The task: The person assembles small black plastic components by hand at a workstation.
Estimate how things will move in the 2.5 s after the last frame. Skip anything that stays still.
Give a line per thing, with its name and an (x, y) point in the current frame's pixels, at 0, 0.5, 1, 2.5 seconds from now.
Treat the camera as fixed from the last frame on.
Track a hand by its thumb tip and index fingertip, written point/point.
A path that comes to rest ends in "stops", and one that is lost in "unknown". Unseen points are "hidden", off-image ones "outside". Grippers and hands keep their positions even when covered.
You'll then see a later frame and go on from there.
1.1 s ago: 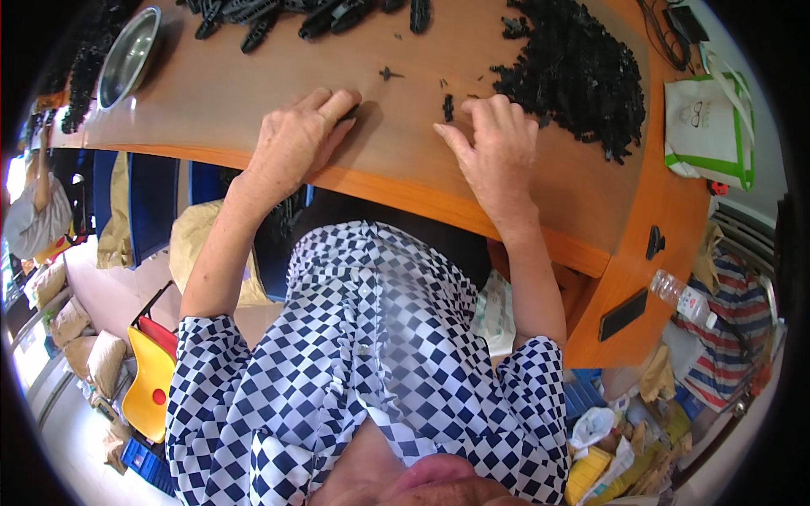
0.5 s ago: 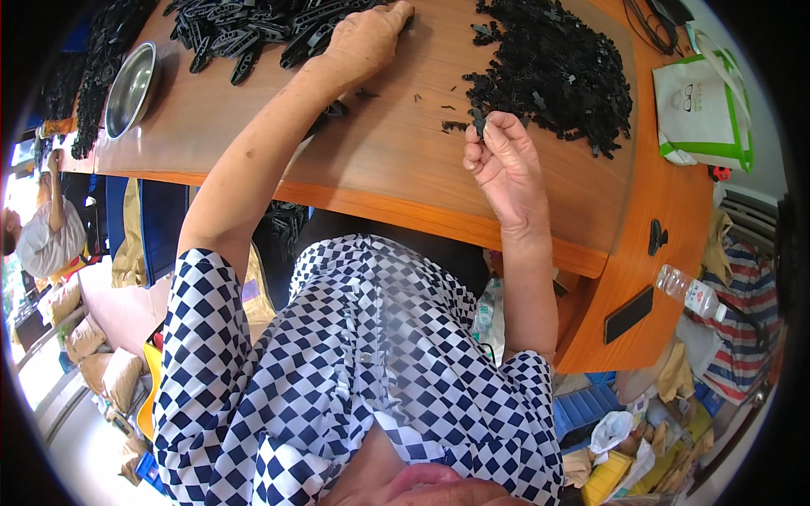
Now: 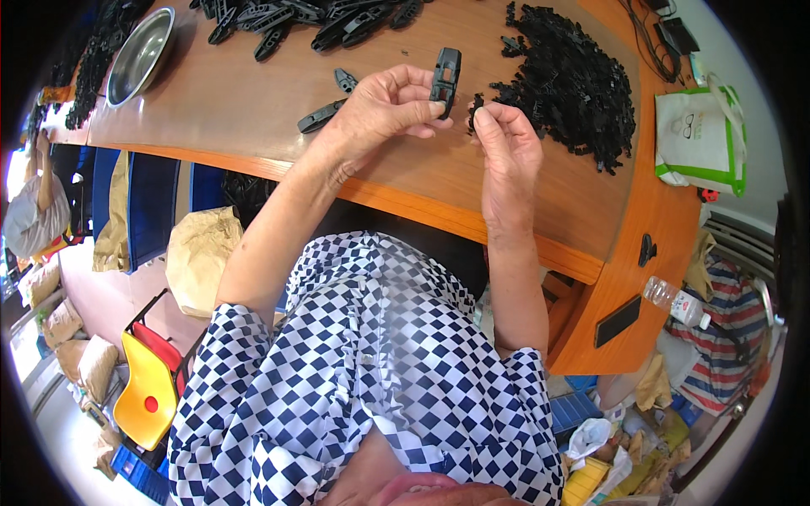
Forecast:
black plastic clip body: (444, 81) (439, 98) (449, 117) (289, 105)
small black plastic insert: (475, 111) (449, 119) (459, 129) hidden
left hand: (442, 106)/(443, 87) (434, 126)/(436, 90) (441, 146)/(447, 114) (287, 114)/(293, 91)
right hand: (476, 117)/(477, 113) (466, 123)/(464, 113) (464, 135)/(467, 124) (500, 142)/(505, 123)

